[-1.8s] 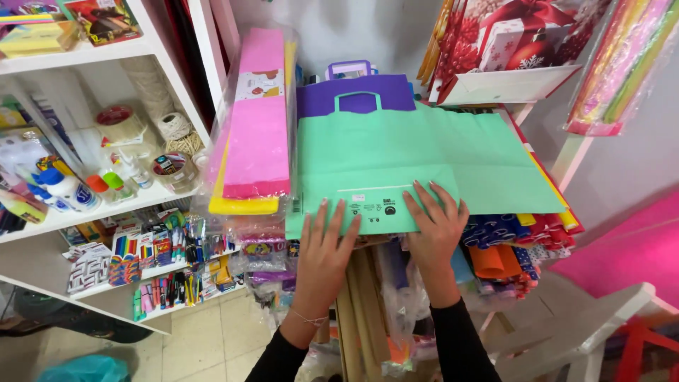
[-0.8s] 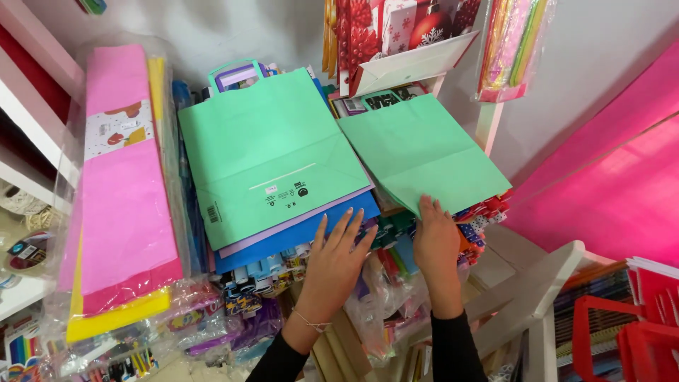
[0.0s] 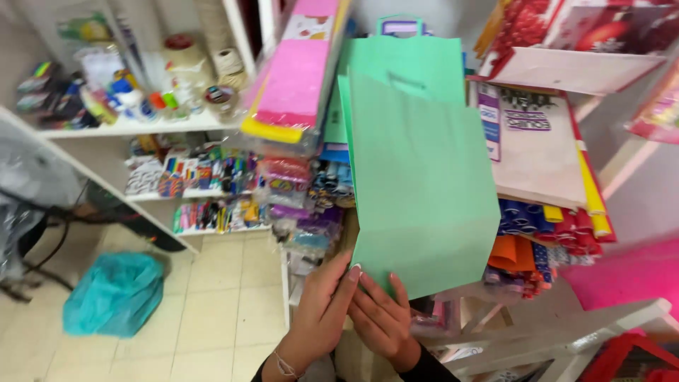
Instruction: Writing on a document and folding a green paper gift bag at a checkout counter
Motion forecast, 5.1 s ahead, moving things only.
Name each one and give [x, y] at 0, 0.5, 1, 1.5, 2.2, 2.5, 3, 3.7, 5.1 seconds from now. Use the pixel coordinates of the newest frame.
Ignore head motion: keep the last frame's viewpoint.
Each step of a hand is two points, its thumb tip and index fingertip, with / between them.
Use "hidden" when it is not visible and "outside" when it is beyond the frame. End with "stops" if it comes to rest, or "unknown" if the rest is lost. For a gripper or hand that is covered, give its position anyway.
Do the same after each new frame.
green paper gift bag: [421, 191] [58, 357] hidden hidden hidden hidden hidden hidden hidden
left hand: [357, 267]/[376, 246] outside outside unknown
right hand: [354, 313]/[344, 302] outside outside unknown

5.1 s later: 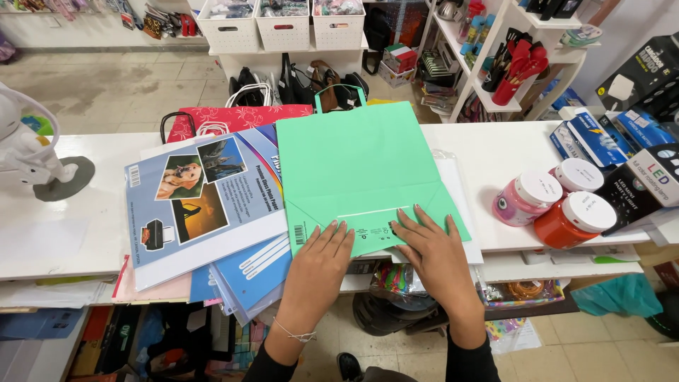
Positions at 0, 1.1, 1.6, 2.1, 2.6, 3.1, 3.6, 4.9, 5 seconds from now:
left hand: [350, 256]/[353, 231] [346, 261]/[350, 241] [355, 260]/[353, 238] [341, 274]/[338, 242] [209, 355]/[172, 332] outside outside outside outside
right hand: [396, 247]/[391, 225] [399, 249]/[397, 220] [395, 250]/[401, 217] [351, 265]/[339, 228] [218, 356]/[180, 321] outside outside outside outside

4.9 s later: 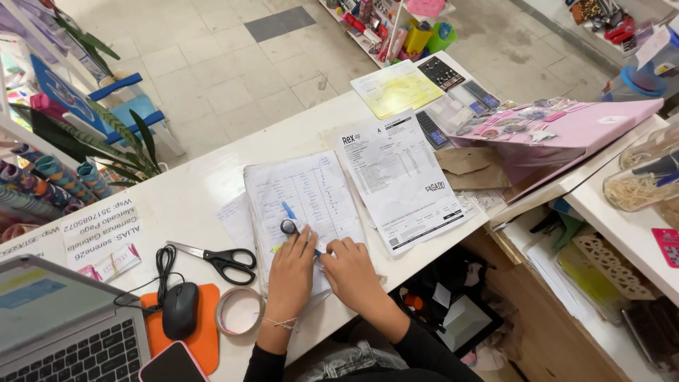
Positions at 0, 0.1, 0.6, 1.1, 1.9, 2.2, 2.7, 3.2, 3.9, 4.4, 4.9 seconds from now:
blue ballpoint pen: [296, 223] [296, 223] [296, 223] [373, 262] [334, 282] [363, 259] [353, 253] [350, 257] stops
left hand: [309, 258]/[315, 235] [305, 258]/[314, 233] [287, 263]/[290, 230] [289, 266]/[303, 232] [303, 277]/[320, 256] [297, 284]/[321, 267] [297, 287]/[320, 264] [292, 287]/[321, 271] stops
right hand: [324, 266]/[326, 261] [316, 269]/[323, 265] [325, 252]/[331, 251] [347, 227]/[341, 224] [322, 258]/[321, 253] [336, 242]/[322, 237] [321, 259]/[325, 262] [321, 257]/[322, 263] [323, 256]/[325, 264] [325, 256]/[325, 264] [320, 259]/[322, 266]

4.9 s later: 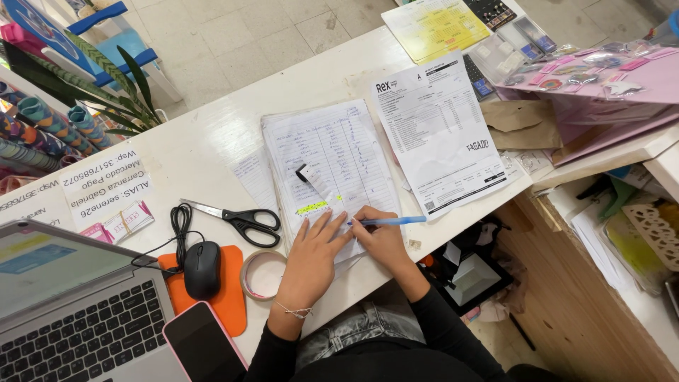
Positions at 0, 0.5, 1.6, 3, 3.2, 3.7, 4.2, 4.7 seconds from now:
blue ballpoint pen: [388, 222] [386, 222] [344, 187] stops
curled strip of white labels: [317, 183] [318, 184] [319, 188] [325, 219] [324, 219] [328, 216] [316, 210] [354, 239]
left hand: [323, 249]/[353, 234] [324, 249]/[354, 234] [324, 239]/[348, 216] [331, 227]/[311, 205] [331, 228]/[312, 208] [323, 218]/[305, 213] [334, 222]/[326, 216] [465, 286]/[486, 260]
right hand: [352, 220]/[354, 228] [350, 220]/[353, 228] [357, 214]/[363, 206] [339, 238]/[335, 231] [339, 238]/[331, 236] [350, 220]/[346, 217] [397, 206]/[378, 201] [494, 321]/[531, 270]

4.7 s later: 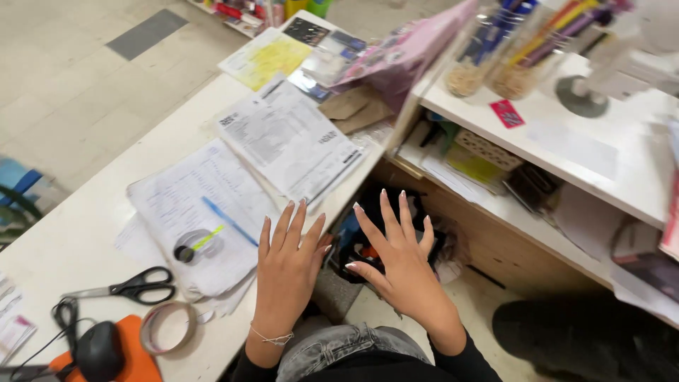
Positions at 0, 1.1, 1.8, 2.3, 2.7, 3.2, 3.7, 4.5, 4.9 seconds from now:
left hand: [322, 246]/[323, 217] outside outside outside outside outside outside outside outside
right hand: [348, 263]/[355, 209] outside outside outside outside outside outside outside outside

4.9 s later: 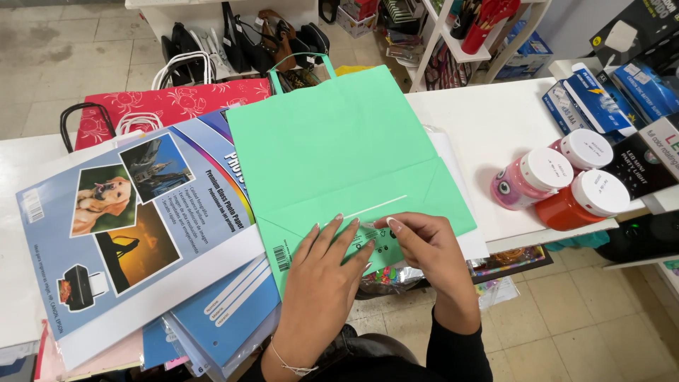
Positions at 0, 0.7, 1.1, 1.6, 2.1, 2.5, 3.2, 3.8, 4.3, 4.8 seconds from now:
green paper gift bag: [339, 170] [339, 170] [339, 170] [339, 170] [339, 170] [339, 170] [339, 170] [366, 187] [396, 216] [378, 229]
left hand: [366, 264]/[373, 244] [364, 267]/[370, 244] [364, 266]/[371, 243] [353, 267]/[377, 234] [356, 263]/[371, 220] [367, 262]/[367, 218] [367, 268]/[372, 230] [368, 278]/[381, 259] [378, 325]/[393, 305] outside/[252, 358]
right hand: [392, 223]/[376, 227] [394, 220]/[375, 222] [391, 226]/[373, 225] [385, 228]/[372, 227] [384, 231]/[378, 211] [379, 232]/[365, 233] [390, 252]/[386, 238] [434, 252]/[404, 234] [463, 282]/[431, 259] [429, 381]/[395, 349]

